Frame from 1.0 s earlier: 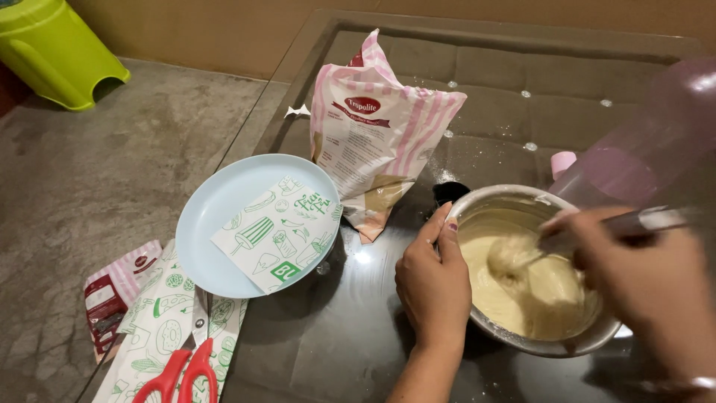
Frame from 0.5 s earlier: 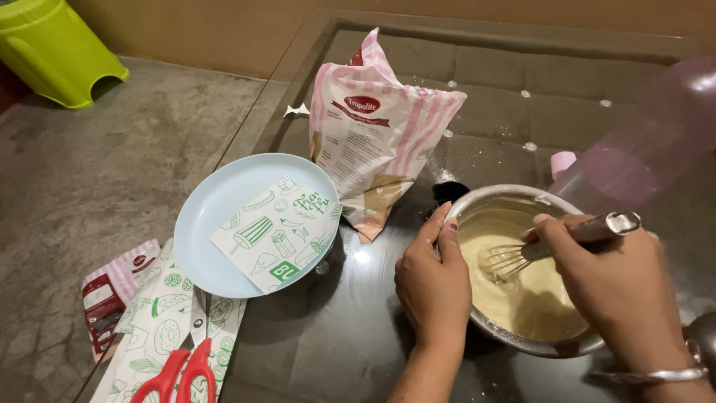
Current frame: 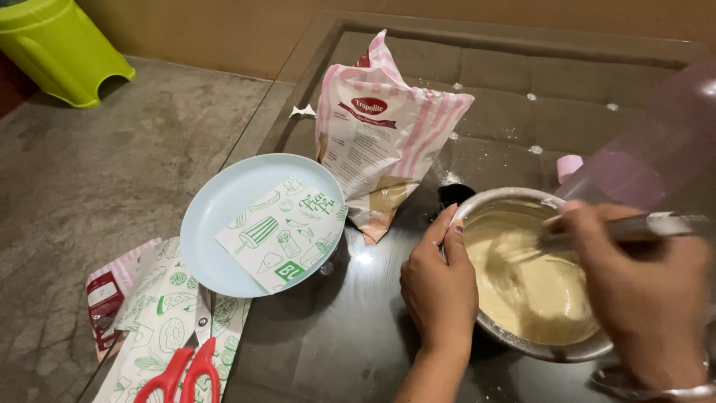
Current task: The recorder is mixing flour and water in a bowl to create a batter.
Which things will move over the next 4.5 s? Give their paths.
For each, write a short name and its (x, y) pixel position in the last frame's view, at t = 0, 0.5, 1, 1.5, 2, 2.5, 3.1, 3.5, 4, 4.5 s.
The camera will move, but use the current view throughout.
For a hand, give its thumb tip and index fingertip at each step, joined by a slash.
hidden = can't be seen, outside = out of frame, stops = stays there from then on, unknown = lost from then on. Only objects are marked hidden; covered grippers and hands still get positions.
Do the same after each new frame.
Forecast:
metal wire whisk: (582, 235) (593, 232) (564, 247) (559, 246) (560, 250) (588, 230) (531, 256) (557, 230) (612, 268) (562, 259)
black measuring cup with metal handle: (454, 197) (454, 197) (454, 197) (454, 197) (446, 206) (439, 201) stops
left hand: (451, 230)/(451, 211) (452, 228)/(452, 210) (440, 218)/(433, 208) (427, 229)/(390, 204) (430, 233)/(423, 227) (443, 214)/(423, 214) (446, 221)/(448, 220) (447, 222)/(451, 215) (444, 227)/(444, 205) (445, 221)/(449, 208)
right hand: (580, 210)/(570, 225) (618, 193)/(587, 216) (557, 218)/(547, 236) (552, 218)/(543, 233) (551, 219)/(546, 230) (582, 202)/(574, 220) (491, 248)/(496, 256) (541, 218)/(540, 214) (609, 249)/(601, 266) (539, 254)/(532, 270)

